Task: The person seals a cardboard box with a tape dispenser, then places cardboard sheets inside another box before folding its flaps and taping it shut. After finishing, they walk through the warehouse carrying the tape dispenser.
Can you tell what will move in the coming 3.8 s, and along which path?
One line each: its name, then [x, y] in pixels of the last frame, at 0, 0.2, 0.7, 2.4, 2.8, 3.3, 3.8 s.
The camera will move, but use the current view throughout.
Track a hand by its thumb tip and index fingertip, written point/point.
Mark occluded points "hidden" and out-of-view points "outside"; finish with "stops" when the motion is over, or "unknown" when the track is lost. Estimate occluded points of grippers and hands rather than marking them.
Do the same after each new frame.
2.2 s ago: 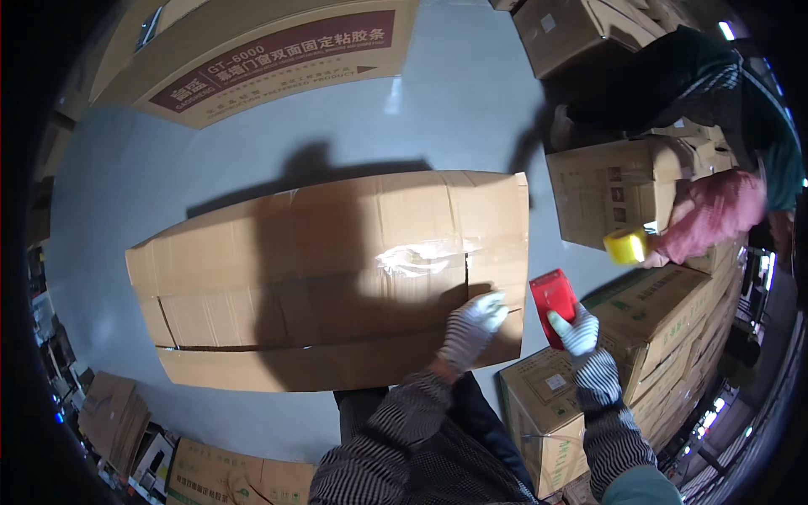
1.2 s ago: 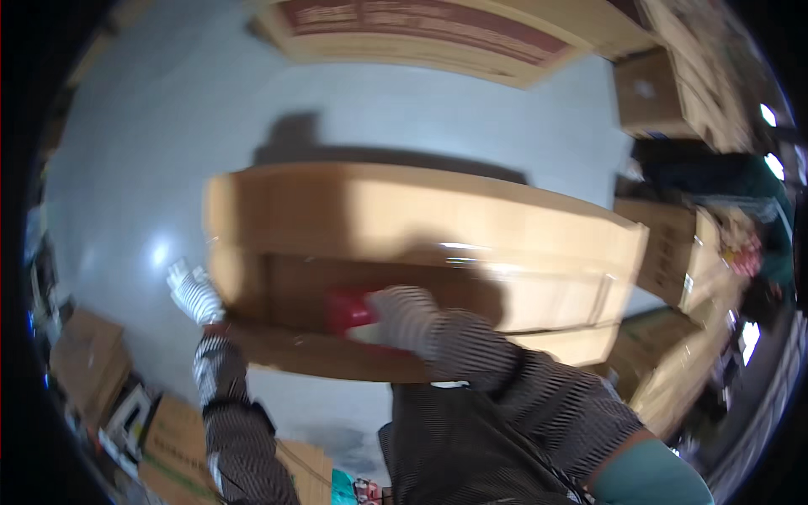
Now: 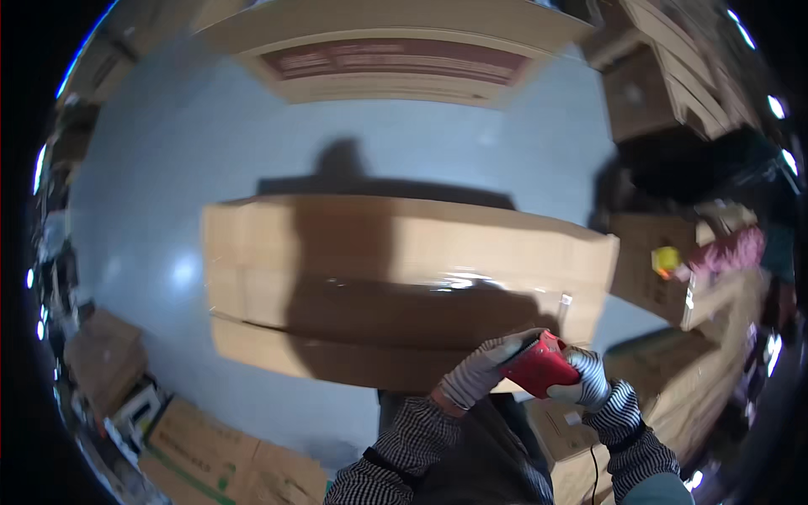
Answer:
red tape dispenser: [540, 365] [391, 340] [326, 295] [323, 402] [330, 380] [570, 376] [603, 326]
left hand: [495, 333]/[544, 338] [367, 309]/[378, 307] [231, 255]/[217, 242] [240, 354]/[245, 349] [219, 327]/[219, 319] [432, 359]/[456, 343] [545, 341]/[550, 341]
right hand: [547, 397]/[554, 371] [403, 369]/[421, 342] [320, 305]/[344, 292] [331, 421]/[335, 407] [336, 399]/[340, 386] [562, 391]/[563, 381] [599, 338]/[594, 326]

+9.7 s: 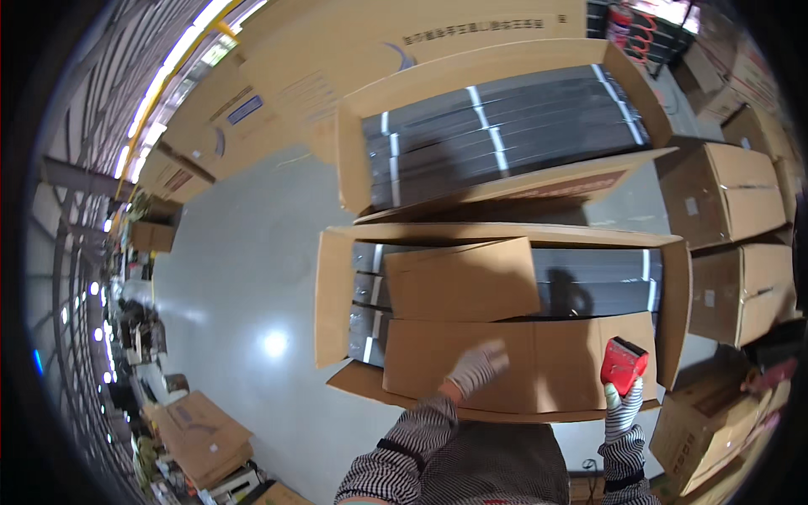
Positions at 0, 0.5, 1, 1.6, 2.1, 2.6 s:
red tape dispenser: [622, 366] [563, 369] [574, 366] [580, 382] [703, 366] [695, 339]
long cardboard box with maroon label: [499, 322] [499, 322] [499, 322] [499, 322] [493, 315] [509, 297]
cardboard sheet: [518, 364] [541, 338] stops
cardboard sheet: [461, 280] [459, 291] [406, 224] [444, 125] [432, 96] [432, 96]
left hand: [501, 360]/[493, 342] [433, 301]/[430, 276] [350, 111]/[354, 73] [442, 35]/[428, 27] [335, 287]/[323, 277] [348, 342]/[336, 347]
right hand: [607, 392]/[632, 374] [556, 390]/[572, 376] [559, 392]/[587, 367] [566, 403]/[584, 383] [695, 370]/[696, 369] [671, 353]/[691, 343]

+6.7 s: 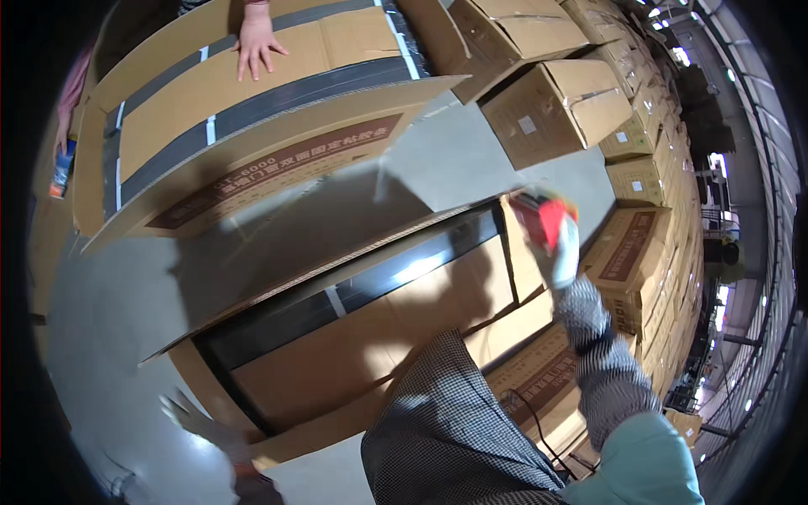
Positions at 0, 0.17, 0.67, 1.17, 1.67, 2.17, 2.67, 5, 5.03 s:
red tape dispenser: [545, 218] [488, 138] [479, 251] [376, 320] [372, 323] [405, 314] [394, 316] [265, 375] [272, 373]
long cardboard box with maroon label: [366, 335] [373, 319] [367, 332] [361, 331] [360, 322] [372, 321] [359, 329] [370, 320] [370, 320]
left hand: [211, 395]/[175, 391] [186, 318]/[179, 307] [271, 372]/[230, 334] [337, 302]/[320, 278] [351, 297]/[371, 292] [339, 223]/[335, 213] [380, 362]/[342, 337] [230, 357]/[205, 340] [243, 354]/[216, 340]
right hand: [529, 239]/[541, 213] [493, 171]/[497, 149] [490, 269]/[490, 244] [393, 343]/[379, 312] [381, 350]/[373, 324] [396, 331]/[403, 323] [396, 326]/[401, 318] [271, 384]/[289, 356] [287, 380]/[304, 351]

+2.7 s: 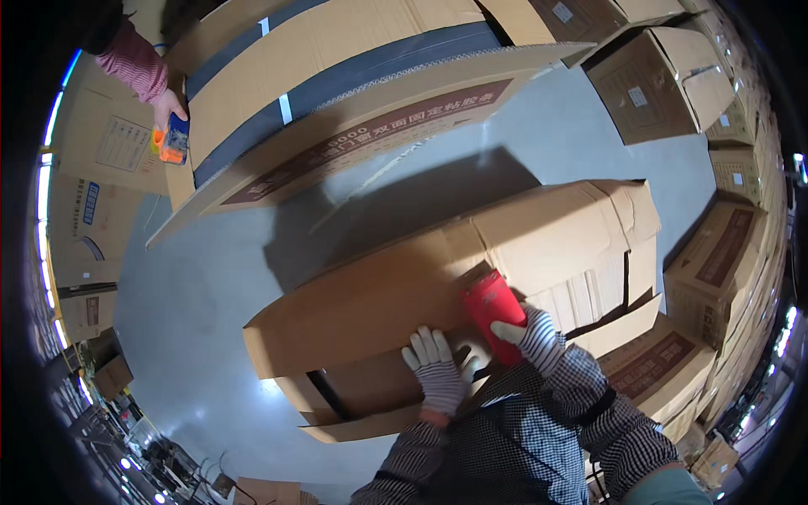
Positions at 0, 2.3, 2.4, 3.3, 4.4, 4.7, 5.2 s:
red tape dispenser: [496, 313] [349, 365] [356, 364] [675, 285] [379, 422] [662, 304] [677, 295]
long cardboard box with maroon label: [454, 309] [467, 297] stops
left hand: [473, 356]/[437, 328] [313, 337]/[287, 321] [327, 336]/[298, 322] [624, 272]/[636, 264] [352, 394]/[327, 383] [625, 313]/[621, 286] [647, 295]/[647, 284]
right hand: [498, 326]/[503, 315] [353, 375]/[377, 346] [371, 374]/[394, 343] [678, 298]/[675, 285] [402, 428]/[416, 407] [675, 323]/[676, 302] [677, 309]/[676, 299]

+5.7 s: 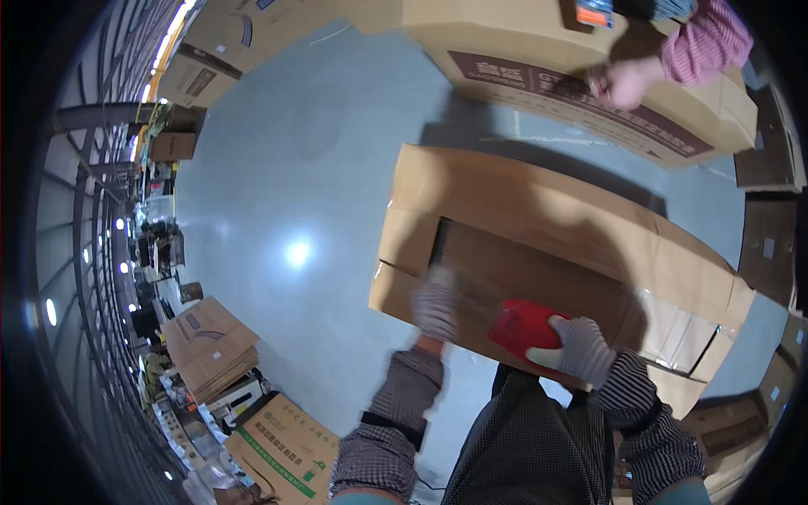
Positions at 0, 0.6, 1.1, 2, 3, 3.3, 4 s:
red tape dispenser: [528, 330] [497, 309] [501, 304] [507, 296] [737, 373] [712, 373] [507, 399]
left hand: [455, 279]/[464, 278] [448, 270]/[436, 247] [712, 369]/[720, 353] [341, 221]/[346, 214] [711, 350]/[722, 324] [711, 365]/[713, 358] [449, 348]/[452, 345]
right hand: [537, 354]/[560, 333] [515, 330]/[532, 318] [689, 390]/[696, 383] [503, 311]/[530, 294] [726, 377]/[731, 370] [709, 372]/[710, 372] [503, 426]/[518, 403]

